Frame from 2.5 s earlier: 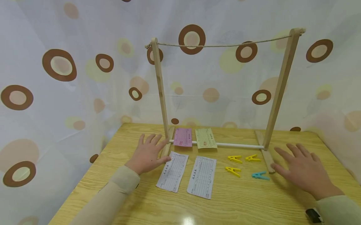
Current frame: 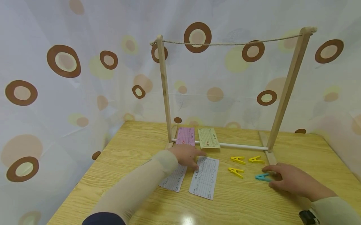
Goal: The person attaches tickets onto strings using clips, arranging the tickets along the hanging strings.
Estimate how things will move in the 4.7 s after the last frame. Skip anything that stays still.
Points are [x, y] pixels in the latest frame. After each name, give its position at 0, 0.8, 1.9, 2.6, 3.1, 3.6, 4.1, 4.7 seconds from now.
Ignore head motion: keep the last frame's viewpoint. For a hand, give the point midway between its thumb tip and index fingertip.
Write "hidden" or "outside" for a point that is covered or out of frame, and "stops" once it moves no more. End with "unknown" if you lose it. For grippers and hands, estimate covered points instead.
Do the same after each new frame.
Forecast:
white paper ticket: [204, 178] [204, 178] [205, 174] [204, 172] [204, 171] [204, 170] [209, 164] [218, 158]
blue clothespin: [263, 178] [263, 178] [265, 175] [264, 174] [263, 173] [262, 169] [262, 164] [270, 151]
left hand: [206, 161] [205, 162] [203, 159] [202, 158] [203, 156] [201, 156] [206, 153] [214, 150]
right hand: [265, 175] [265, 175] [267, 175] [266, 173] [265, 171] [262, 167] [264, 161] [270, 149]

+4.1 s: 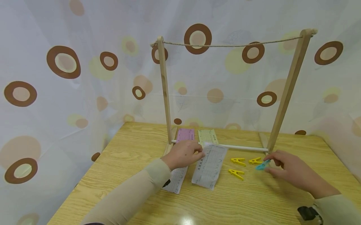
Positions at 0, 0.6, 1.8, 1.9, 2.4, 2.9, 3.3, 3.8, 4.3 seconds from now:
white paper ticket: [209, 166] [219, 160] [224, 142] [225, 140] [226, 130] [231, 119] [234, 114] [244, 103] [256, 91]
blue clothespin: [263, 165] [270, 152] [281, 123] [281, 121] [286, 109] [295, 89] [296, 73] [290, 55] [289, 33]
left hand: [206, 154] [214, 151] [217, 136] [218, 134] [219, 125] [224, 113] [225, 108] [233, 98] [245, 88]
right hand: [264, 162] [271, 150] [282, 124] [283, 122] [291, 108] [300, 86] [300, 69] [298, 49] [297, 29]

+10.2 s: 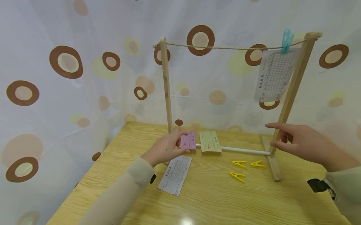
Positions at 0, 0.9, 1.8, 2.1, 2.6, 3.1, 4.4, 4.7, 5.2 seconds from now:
white paper ticket: [175, 175] [175, 175] [174, 177] [173, 177] [171, 177] [177, 178] [179, 175] [181, 173] [187, 164]
yellow clothespin: [258, 164] [258, 164] [258, 164] [258, 164] [258, 164] [258, 164] [261, 157] [261, 154] [258, 149]
left hand: [193, 141] [182, 156] [180, 160] [177, 162] [177, 160] [177, 159] [182, 156] [183, 154] [187, 147]
right hand: [267, 135] [264, 159] [263, 161] [261, 162] [260, 163] [263, 163] [264, 156] [264, 153] [263, 149]

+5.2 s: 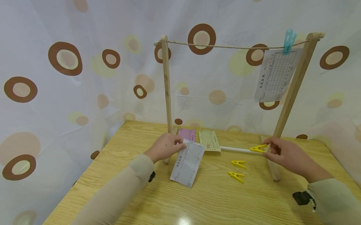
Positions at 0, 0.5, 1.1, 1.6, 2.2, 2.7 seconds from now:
white paper ticket: [187, 164] [196, 154] [201, 137] [203, 121] [216, 104] [227, 91]
yellow clothespin: [259, 149] [256, 139] [259, 119] [263, 99] [263, 62] [260, 45]
left hand: [186, 146] [194, 139] [198, 123] [197, 108] [208, 90] [221, 77]
right hand: [263, 149] [261, 141] [265, 120] [269, 97] [272, 60] [271, 43]

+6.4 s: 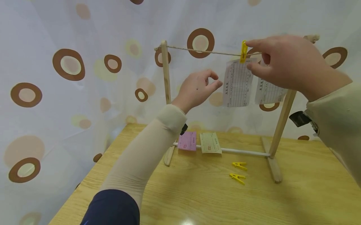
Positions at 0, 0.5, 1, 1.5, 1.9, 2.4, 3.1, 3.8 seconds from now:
left hand: [222, 83] [220, 93] [216, 106] [215, 117] [210, 127] [207, 135] [209, 141] [207, 142]
right hand: [249, 58] [249, 75] [249, 102] [248, 120] [248, 136] [247, 149] [246, 159] [244, 162]

